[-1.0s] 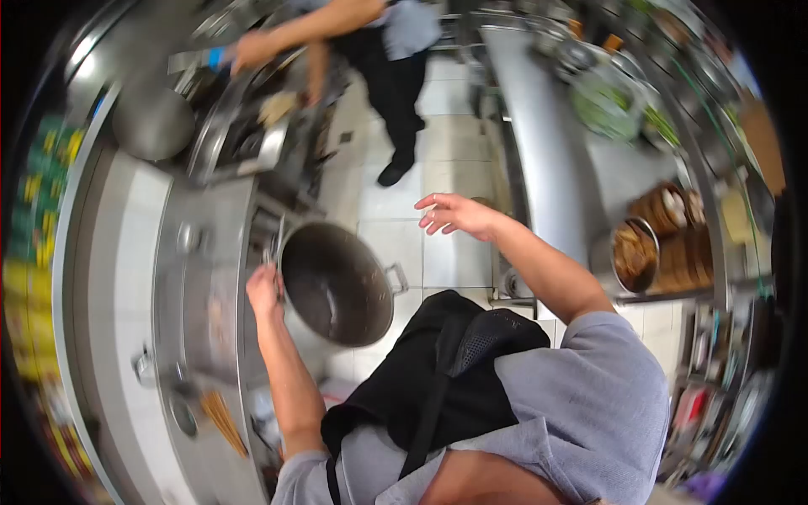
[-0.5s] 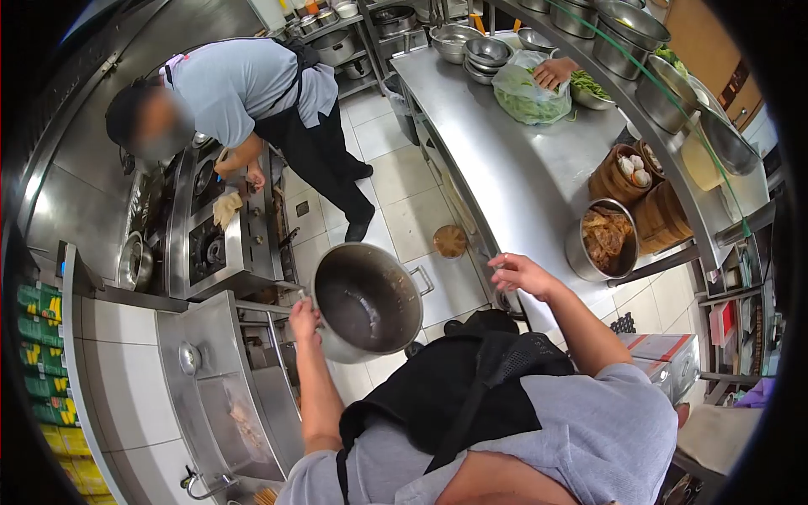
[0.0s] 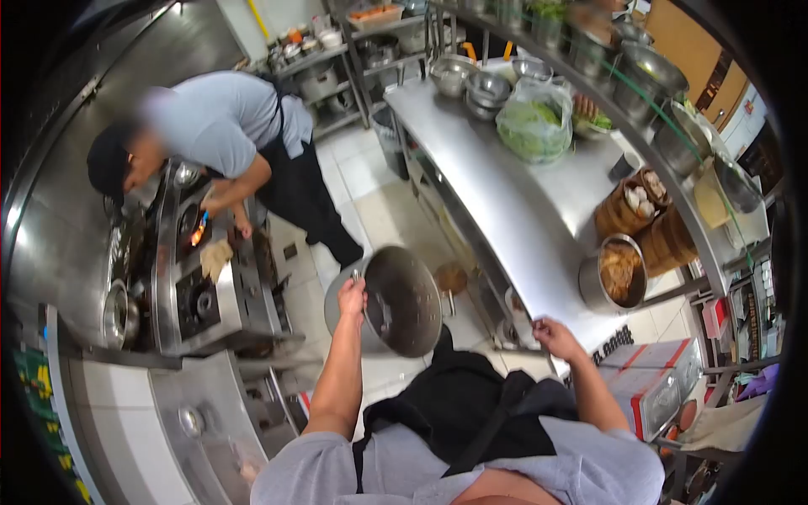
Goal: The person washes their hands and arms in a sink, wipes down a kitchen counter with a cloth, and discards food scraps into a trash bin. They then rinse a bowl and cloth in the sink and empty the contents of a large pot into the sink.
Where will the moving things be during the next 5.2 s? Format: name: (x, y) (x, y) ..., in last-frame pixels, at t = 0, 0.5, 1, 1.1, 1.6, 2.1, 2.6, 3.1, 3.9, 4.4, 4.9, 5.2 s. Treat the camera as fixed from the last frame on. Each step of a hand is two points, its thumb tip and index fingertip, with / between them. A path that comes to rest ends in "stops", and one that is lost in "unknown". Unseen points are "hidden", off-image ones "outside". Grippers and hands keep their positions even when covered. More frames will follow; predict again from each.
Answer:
large steel stockpot: (389, 303) (406, 247) (388, 189) (381, 177) (351, 110) (349, 52) (378, 44) (410, 44) (436, 49) (439, 23) hidden hidden
left hand: (362, 279)/(363, 283) (389, 208)/(389, 206) (376, 149)/(377, 148) (371, 136)/(372, 136) (333, 64)/(329, 76) (343, 15)/(337, 21) (377, 5)/(374, 7) (408, 1)/(410, 3) (430, 5)/(430, 8) outside outside (442, 20)/(454, 20)
right hand: (536, 334)/(534, 325) (524, 276)/(527, 257) (502, 280)/(516, 244) (499, 276)/(516, 242) (521, 259)/(524, 233) (501, 257)/(527, 245) (420, 202)/(449, 201) (363, 232)/(381, 243) (368, 193)/(381, 209) (344, 211)/(355, 227) (370, 257)/(384, 272) (348, 291)/(362, 306)

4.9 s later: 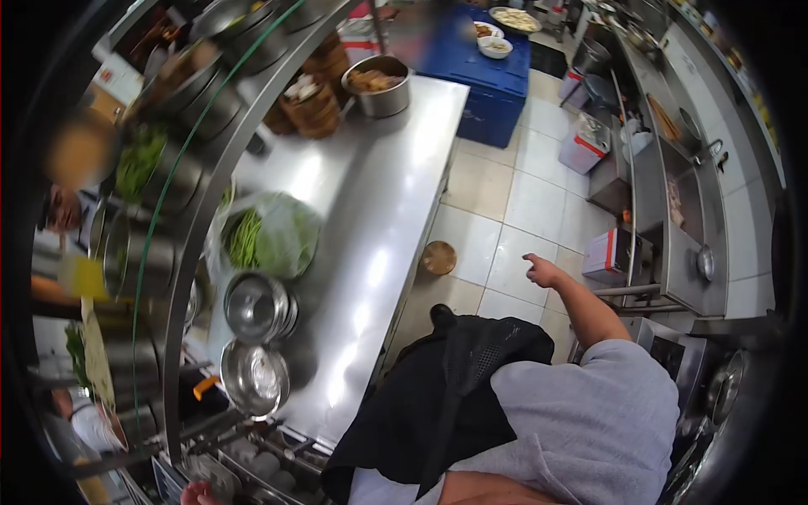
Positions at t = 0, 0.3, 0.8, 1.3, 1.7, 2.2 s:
left hand: (197, 494)/(191, 489) (219, 373)/(203, 355) (455, 195)/(452, 185) (518, 126)/(515, 124) (548, 86)/(550, 85) (583, 96)/(584, 98)
right hand: (529, 277)/(525, 258) (563, 265)/(559, 247) (586, 298)/(587, 287) (624, 270)/(628, 265) (604, 291)/(609, 296) (594, 250)/(598, 262)

